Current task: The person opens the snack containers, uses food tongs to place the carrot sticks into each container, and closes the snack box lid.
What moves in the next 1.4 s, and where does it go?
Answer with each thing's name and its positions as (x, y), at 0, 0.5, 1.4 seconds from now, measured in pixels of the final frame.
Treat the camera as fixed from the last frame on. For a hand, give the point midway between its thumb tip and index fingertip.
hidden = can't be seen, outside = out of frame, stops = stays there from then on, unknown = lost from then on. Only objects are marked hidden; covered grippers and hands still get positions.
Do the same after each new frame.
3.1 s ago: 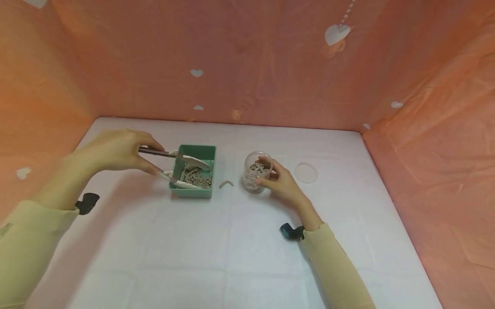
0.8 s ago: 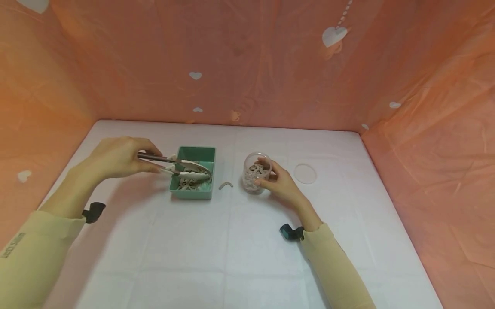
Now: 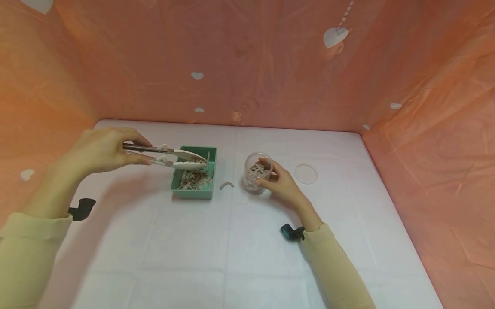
white-tipped metal food tongs: (166, 156) (177, 145) (225, 150)
bunch of brown snack sticks: (201, 161) (214, 151) (260, 160)
left hand: (148, 156) (158, 144) (207, 150)

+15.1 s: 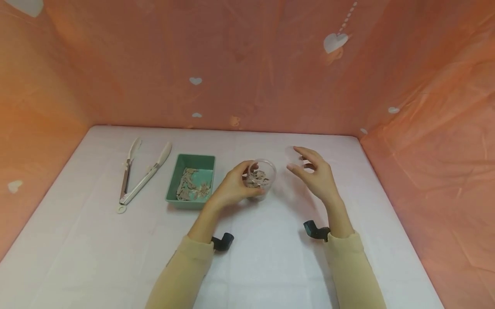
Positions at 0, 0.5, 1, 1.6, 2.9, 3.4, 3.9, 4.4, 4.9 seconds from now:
round translucent lid: (296, 160) (269, 166) (266, 170) (265, 171) (264, 171) (264, 172) (264, 173) (264, 172) (271, 163)
right hand: (288, 158) (263, 168) (257, 172) (261, 168) (261, 170) (260, 172) (261, 173) (261, 171) (270, 161)

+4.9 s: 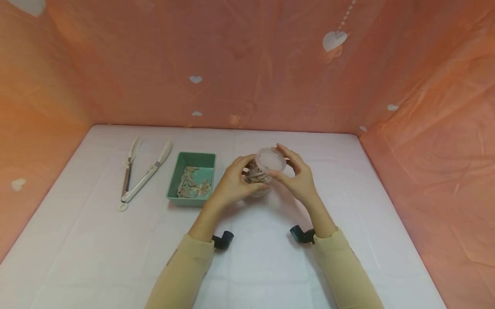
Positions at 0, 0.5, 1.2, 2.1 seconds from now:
right hand: (270, 158) (269, 159) (270, 162) (261, 165)

